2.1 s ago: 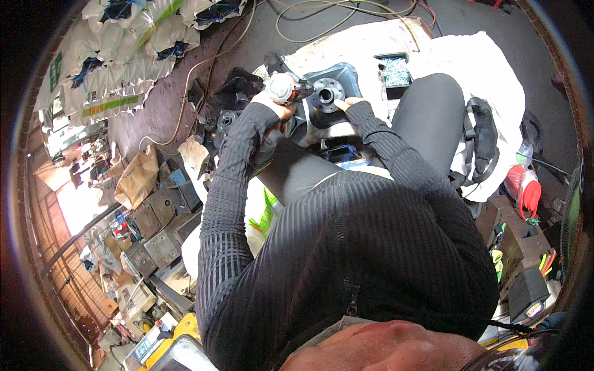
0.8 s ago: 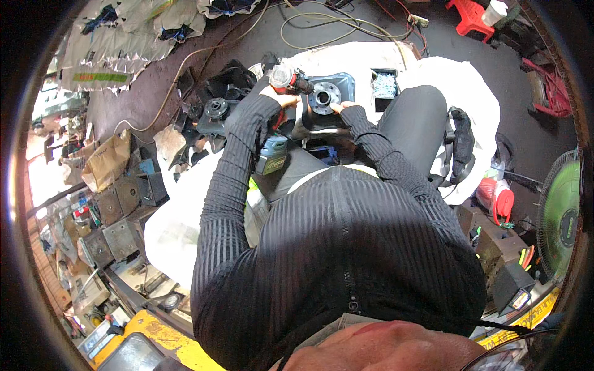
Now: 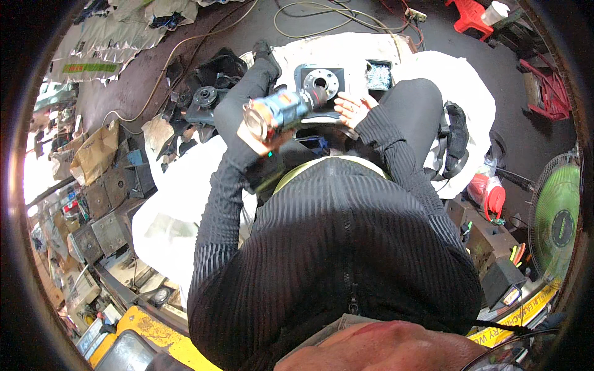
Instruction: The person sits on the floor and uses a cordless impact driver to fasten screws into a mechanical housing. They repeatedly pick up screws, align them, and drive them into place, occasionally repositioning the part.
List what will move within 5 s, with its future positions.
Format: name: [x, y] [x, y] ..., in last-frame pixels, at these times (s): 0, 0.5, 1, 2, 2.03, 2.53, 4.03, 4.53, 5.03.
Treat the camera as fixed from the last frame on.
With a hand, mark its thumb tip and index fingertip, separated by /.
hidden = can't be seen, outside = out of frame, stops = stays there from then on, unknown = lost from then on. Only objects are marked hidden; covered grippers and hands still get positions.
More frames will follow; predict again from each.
blue and red cordless driver: [278, 111] [288, 124] [278, 127] [281, 135] [277, 127] [293, 96] [280, 105] stops
left hand: [286, 133]/[284, 106] [293, 151]/[298, 127] [280, 154]/[283, 138] [284, 158]/[285, 132] [286, 151]/[285, 126] [292, 114]/[293, 99] [289, 135]/[281, 103] [290, 128]/[281, 103] [289, 124]/[281, 103]
right hand: [362, 91]/[340, 95] [354, 90]/[328, 100] [341, 111]/[333, 110] [342, 110]/[334, 117] [346, 105]/[340, 111] [334, 89]/[335, 90] [338, 91]/[336, 96] [338, 91]/[336, 95] [338, 83]/[343, 83]

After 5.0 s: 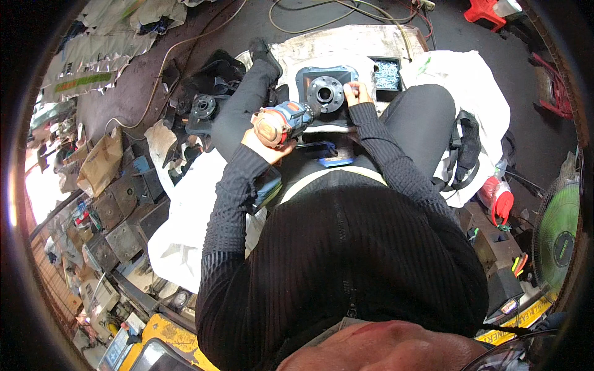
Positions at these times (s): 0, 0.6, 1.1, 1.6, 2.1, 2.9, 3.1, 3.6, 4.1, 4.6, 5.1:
blue and red cordless driver: [281, 122] [272, 127] [272, 125] [276, 120] [283, 123] [302, 108] [305, 106] [308, 115] [292, 108] [290, 160] [286, 167]
left hand: [292, 147]/[282, 122] [286, 153]/[274, 130] [286, 150]/[273, 125] [292, 142]/[276, 120] [296, 145]/[283, 127] [306, 132]/[301, 114] [306, 128]/[303, 112] [309, 135]/[306, 121] [299, 129]/[295, 109] [298, 179]/[298, 160] [290, 188]/[290, 160]
right hand: [342, 89]/[347, 87] [339, 84]/[336, 82] [341, 84]/[337, 81] [339, 87]/[334, 84] [341, 84]/[336, 81] [338, 85]/[333, 83] [335, 85]/[330, 83] [334, 89]/[330, 86] [338, 80]/[335, 75] [358, 134]/[361, 88] [354, 147]/[325, 109]

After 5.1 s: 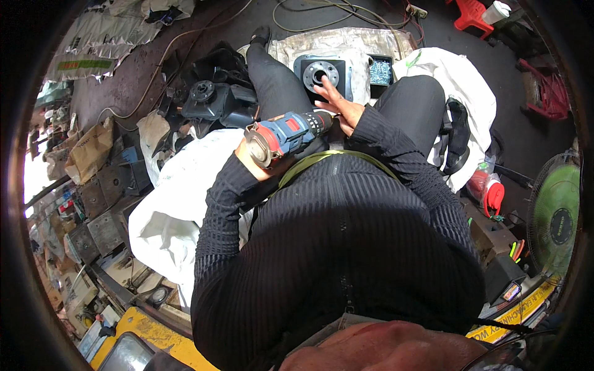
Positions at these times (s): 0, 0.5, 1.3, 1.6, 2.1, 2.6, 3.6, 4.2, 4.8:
blue and red cordless driver: [283, 135] [274, 111] [302, 68] [294, 73] [293, 82] [310, 66] [256, 96] [265, 85] [346, 114]
left hand: [286, 158]/[288, 128] [273, 139]/[277, 116] [287, 112]/[283, 91] [276, 111]/[277, 96] [281, 118]/[280, 103] [293, 110]/[284, 91] [261, 130]/[242, 107] [267, 130]/[259, 115] [308, 130]/[302, 95]
right hand: [350, 121]/[325, 78] [341, 102]/[337, 73] [325, 90]/[329, 85] [326, 87]/[329, 87] [325, 90]/[328, 90] [325, 84]/[331, 84] [364, 76]/[373, 76] [381, 49]/[381, 51] [363, 72]/[358, 71]

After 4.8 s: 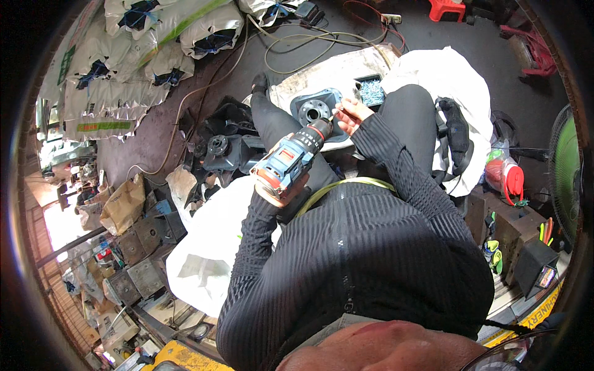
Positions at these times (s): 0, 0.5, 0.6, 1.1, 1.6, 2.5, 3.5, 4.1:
blue and red cordless driver: [288, 162] [294, 162] [290, 150] [290, 112] [294, 101] [283, 137] [292, 204] [292, 204]
left hand: [302, 169]/[291, 140] [300, 164]/[297, 140] [300, 166]/[294, 141] [295, 134]/[288, 112] [293, 128]/[297, 110] [288, 158]/[288, 134] [182, 181]/[187, 181] [203, 316]/[186, 294]
right hand: [344, 102]/[342, 102] [337, 113]/[333, 115] [338, 112]/[335, 114] [321, 116]/[322, 108] [320, 119]/[318, 109] [321, 113]/[320, 103] outside outside

